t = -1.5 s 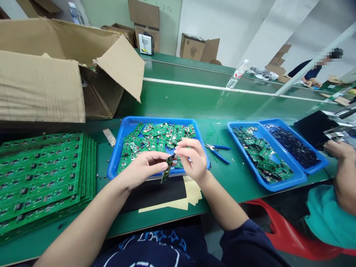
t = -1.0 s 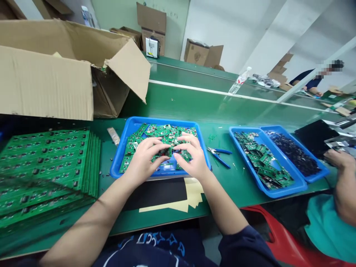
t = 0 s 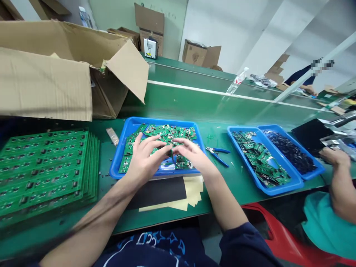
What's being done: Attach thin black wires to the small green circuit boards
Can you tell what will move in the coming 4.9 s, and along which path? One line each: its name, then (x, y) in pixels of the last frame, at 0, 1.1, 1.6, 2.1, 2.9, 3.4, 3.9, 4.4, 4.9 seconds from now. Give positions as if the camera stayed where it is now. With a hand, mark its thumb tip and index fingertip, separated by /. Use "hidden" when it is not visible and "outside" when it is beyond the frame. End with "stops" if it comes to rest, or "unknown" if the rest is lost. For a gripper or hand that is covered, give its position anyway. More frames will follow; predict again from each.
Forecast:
small green circuit board: (169, 153) (165, 149) (161, 155) (161, 168) (170, 166) (241, 149) hidden hidden hidden
thin black strip: (174, 157) (180, 166) (175, 142) (169, 141) (170, 137) (250, 138) (220, 137) (166, 135) (176, 135)
left hand: (165, 153)/(171, 149) (164, 153)/(168, 146) (160, 148)/(164, 152) (166, 155)/(166, 164) (169, 155)/(165, 166) (156, 143)/(154, 158) (153, 143)/(156, 153) (156, 149)/(160, 155) (149, 145)/(158, 152)
right hand: (180, 146)/(174, 141) (171, 152)/(172, 153) (181, 148)/(177, 138) (171, 157)/(177, 137) (170, 154)/(176, 130) (247, 141)/(256, 126) (232, 138)/(245, 123) (158, 164)/(180, 127) (169, 159)/(189, 130)

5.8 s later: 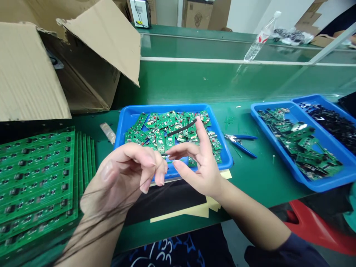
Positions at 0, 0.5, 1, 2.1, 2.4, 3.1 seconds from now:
thin black strip: (182, 129) (181, 129) (180, 130) (190, 125) (197, 124) (195, 125)
left hand: (131, 165)/(157, 171) (122, 165)/(155, 175) (111, 171)/(158, 176) (149, 187)/(183, 179) (175, 202)/(193, 188) (188, 195)/(199, 187)
right hand: (176, 163)/(199, 118) (175, 164)/(198, 118) (175, 163)/(196, 119) (188, 157)/(206, 115) (182, 162)/(214, 113) (186, 152)/(212, 111)

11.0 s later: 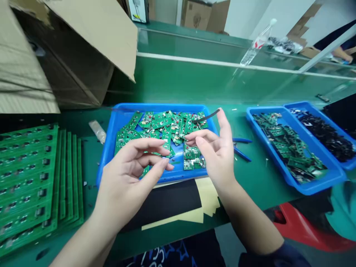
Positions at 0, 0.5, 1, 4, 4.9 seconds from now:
thin black strip: (207, 117) (178, 128) (175, 134) (191, 112) (172, 129)
left hand: (166, 162)/(161, 148) (166, 163)/(160, 149) (172, 165)/(173, 147) unknown
right hand: (198, 138)/(218, 108) (176, 160)/(192, 117) (171, 167)/(185, 121) (193, 126)/(210, 102) (172, 161)/(183, 116)

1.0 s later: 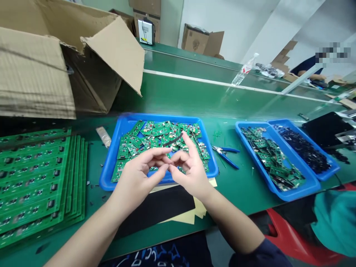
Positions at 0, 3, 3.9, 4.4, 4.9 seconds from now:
thin black strip: (174, 141) (187, 124) (171, 137) (166, 149) (163, 147)
small green circuit board: hidden hidden hidden (151, 164) (154, 178)
right hand: (169, 168)/(182, 132) (188, 136)/(203, 117) (170, 163)/(180, 127) (172, 161)/(163, 155) (170, 164)/(164, 147)

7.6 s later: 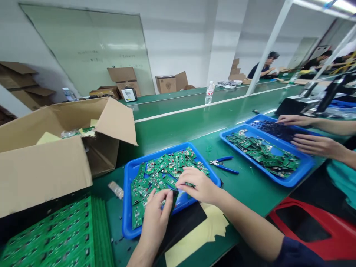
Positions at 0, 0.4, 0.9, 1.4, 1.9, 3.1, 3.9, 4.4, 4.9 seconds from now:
small green circuit board: (173, 199) (165, 195) (175, 197) (172, 194) (168, 192) (176, 208) (175, 197) (173, 196) (170, 192)
left hand: (172, 193)/(174, 196) (165, 195)/(170, 195) (176, 201)/(178, 191) (174, 199)/(174, 192) (165, 197)/(166, 189) (180, 204)/(180, 197) (177, 203)/(177, 192) (175, 201)/(175, 192) (165, 196)/(168, 188)
right hand: (177, 187)/(176, 191) (182, 190)/(181, 194) (178, 189)/(181, 191) (178, 191)/(179, 194) (176, 195)/(173, 191) (183, 186)/(179, 190) (180, 190)/(182, 193) (181, 194)/(182, 199) (177, 192)/(174, 190)

